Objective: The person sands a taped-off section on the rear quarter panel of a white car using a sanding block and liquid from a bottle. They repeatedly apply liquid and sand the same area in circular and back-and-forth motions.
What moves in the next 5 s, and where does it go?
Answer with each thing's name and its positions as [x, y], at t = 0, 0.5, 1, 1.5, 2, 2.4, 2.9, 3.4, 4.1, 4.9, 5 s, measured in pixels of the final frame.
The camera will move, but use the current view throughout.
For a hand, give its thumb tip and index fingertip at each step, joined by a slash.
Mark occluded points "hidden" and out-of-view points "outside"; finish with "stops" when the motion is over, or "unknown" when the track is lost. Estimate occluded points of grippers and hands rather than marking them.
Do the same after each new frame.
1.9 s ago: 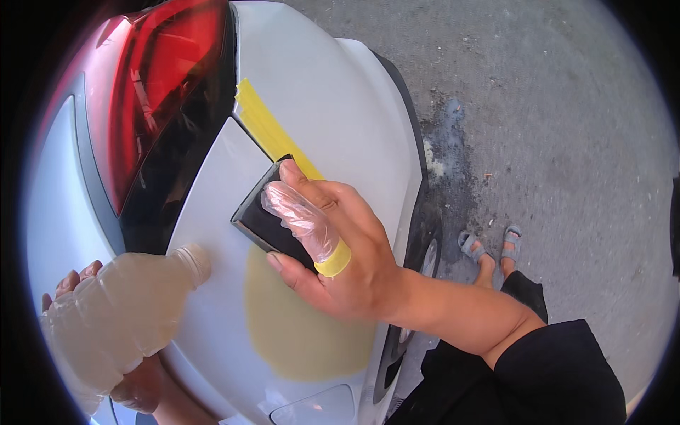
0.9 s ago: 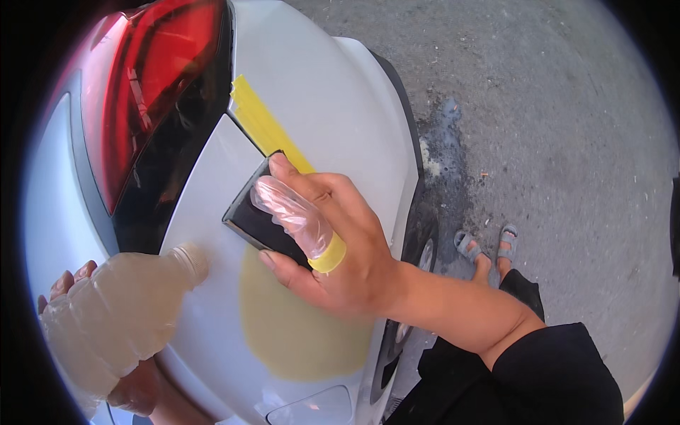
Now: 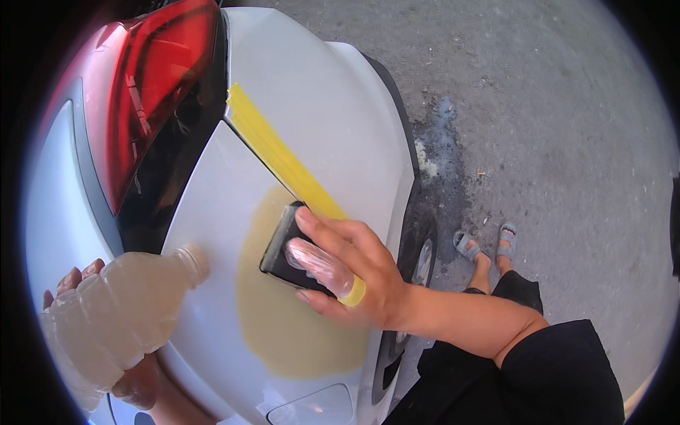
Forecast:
translucent plastic water bottle: [116, 314] [112, 313] [109, 317] [107, 315] [110, 316] [110, 318] [111, 319] [102, 304] [99, 307] [99, 295] [99, 293]
sanding block with black sandpaper: [299, 252] [307, 269] [258, 210] [294, 318] [260, 221] [261, 230] [284, 341] [256, 280] [274, 351] [267, 319] [260, 227]
left hand: [99, 345]/[58, 277] [94, 363]/[51, 279] [103, 372]/[51, 284] [104, 373]/[53, 285] [102, 376]/[52, 282] [116, 388]/[50, 284] [113, 390]/[51, 281] [80, 361]/[57, 272] [80, 360]/[53, 271] [79, 346]/[56, 258] [78, 337]/[57, 249]
right hand: [307, 284]/[297, 229] [317, 300]/[307, 257] [270, 252]/[255, 185] [298, 334]/[281, 299] [273, 259]/[260, 201] [275, 279]/[254, 242] [298, 355]/[266, 347] [275, 310]/[244, 286] [282, 368]/[257, 359] [282, 335]/[253, 322] [273, 247]/[258, 190]

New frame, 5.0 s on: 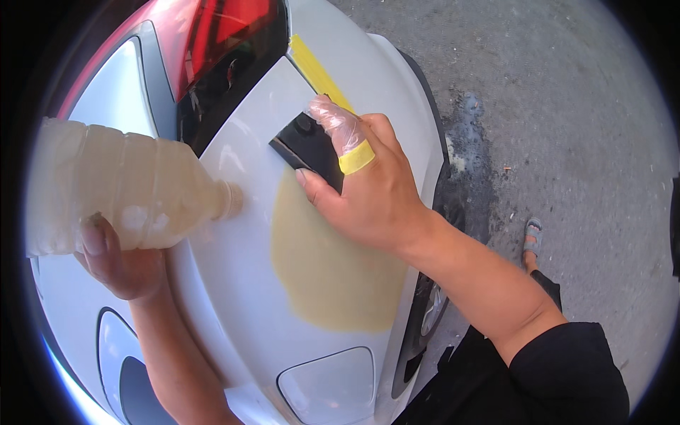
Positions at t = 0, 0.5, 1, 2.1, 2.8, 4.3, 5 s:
translucent plastic water bottle: [127, 190] [133, 185] [131, 197] [135, 203] hidden [125, 229] [122, 233]
sanding block with black sandpaper: [311, 149] [323, 198] [356, 265] [317, 183] [314, 176] [396, 221] [325, 141]
left hand: [87, 218]/[95, 145] [95, 218]/[100, 148] [97, 236]/[97, 164] [93, 244]/[99, 187] unknown
right hand: [319, 177]/[316, 109] [334, 239]/[324, 189] [356, 287]/[344, 252] [334, 234]/[322, 186] [331, 237]/[320, 171] [381, 253]/[389, 201] [333, 198]/[338, 133]

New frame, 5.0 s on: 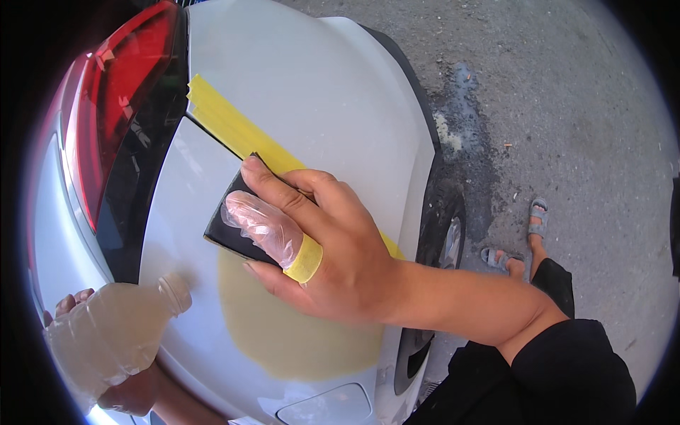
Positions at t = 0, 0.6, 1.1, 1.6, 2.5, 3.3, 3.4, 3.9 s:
translucent plastic water bottle: [110, 336] [113, 338] [112, 332] [117, 316] [81, 315] [125, 364] [126, 365] [133, 359]
sanding block with black sandpaper: [252, 215] [332, 270] [336, 285] [307, 302] [282, 336] [310, 380] [240, 327] [209, 302]
left hand: [86, 349]/[58, 301] [82, 358]/[62, 304] [96, 352]/[62, 300] [94, 374]/[58, 294] [83, 361]/[60, 289] [126, 402]/[99, 346] stops
right hand: [279, 272]/[258, 212] [327, 302]/[313, 258] [335, 306]/[322, 266] [309, 320]/[279, 296] [296, 348]/[260, 331] [318, 371]/[282, 384] [276, 339]/[226, 341] [260, 321]/[203, 316]

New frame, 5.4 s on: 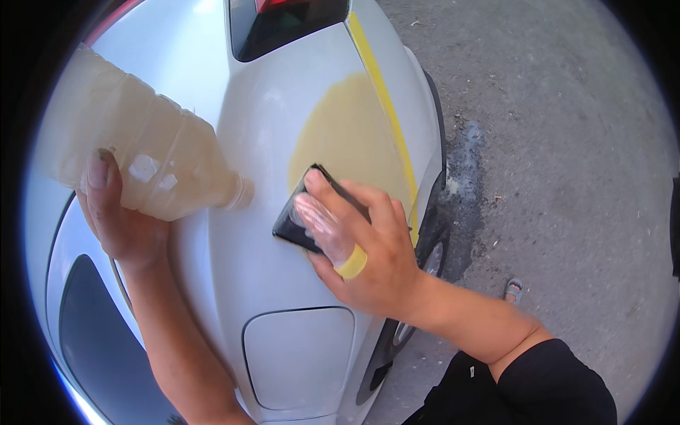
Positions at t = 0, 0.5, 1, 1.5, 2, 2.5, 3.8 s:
translucent plastic water bottle: [138, 143] [136, 143] [137, 145] [143, 137] [153, 137] [155, 139] [178, 149]
sanding block with black sandpaper: [314, 212] [312, 107] [314, 171] [342, 269] [364, 274] [342, 209] [329, 232]
left hand: [93, 164]/[114, 109] [90, 162]/[110, 112] [94, 161]/[112, 110] [89, 154]/[114, 106] [87, 146]/[117, 102] [87, 148]/[116, 100] [102, 114]/[137, 65]
right hand: [312, 232]/[306, 190] [305, 163]/[315, 105] [320, 212]/[310, 160] [342, 273]/[325, 244] [359, 293]/[346, 272] [345, 246]/[338, 205] [337, 274]/[325, 238]

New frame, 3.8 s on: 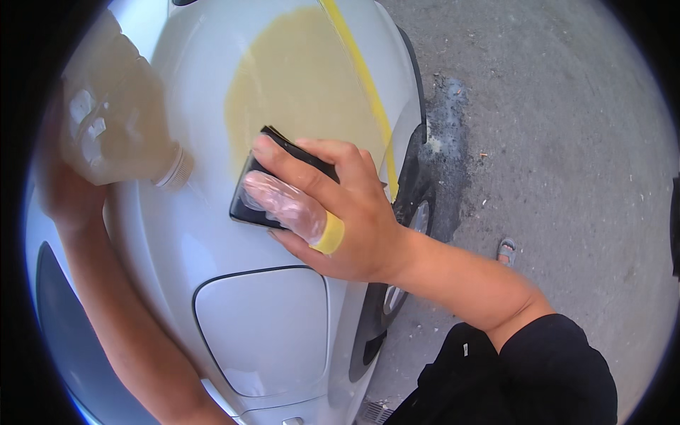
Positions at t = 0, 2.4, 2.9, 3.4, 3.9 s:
translucent plastic water bottle: [112, 115] hidden [98, 123] [103, 121] [98, 116]
sanding block with black sandpaper: [276, 183] [351, 243] [317, 174] [293, 79] [289, 20]
right hand: [295, 235]/[265, 186] [339, 267]/[345, 221] [313, 219]/[312, 162] [289, 139]/[289, 73] [272, 71]/[291, 12]

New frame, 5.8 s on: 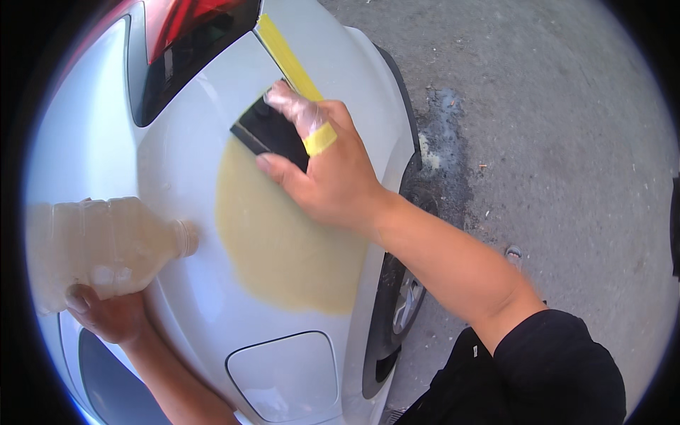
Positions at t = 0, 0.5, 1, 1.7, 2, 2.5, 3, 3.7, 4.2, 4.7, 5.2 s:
translucent plastic water bottle: [103, 249] [101, 246] [102, 245] [106, 255] [105, 254] [104, 252] [100, 238] [322, 388] [415, 366] [448, 281] [470, 316]
sanding block with black sandpaper: [272, 127] [274, 223] [331, 260] [285, 122] [357, 236] [319, 232] [363, 314] [440, 305] [455, 294] [492, 219] [497, 272]
left hand: [72, 289]/[70, 216] [69, 280]/[70, 223] [68, 283]/[70, 221] [69, 291]/[67, 215] [62, 296]/[69, 215] [64, 290]/[73, 214] [80, 270]/[72, 216] [294, 350]/[301, 373] [343, 359]/[327, 317] [299, 153]/[260, 104] [355, 241]/[344, 196]
right hand: [278, 194]/[274, 129] [273, 249]/[255, 195] [322, 279]/[316, 230] [286, 169]/[301, 100] [342, 258]/[352, 206] [319, 267]/[315, 222] [367, 333]/[356, 320] [458, 259]/[387, 256] [462, 231]/[387, 278] [521, 157]/[416, 190] [513, 223]/[436, 242]

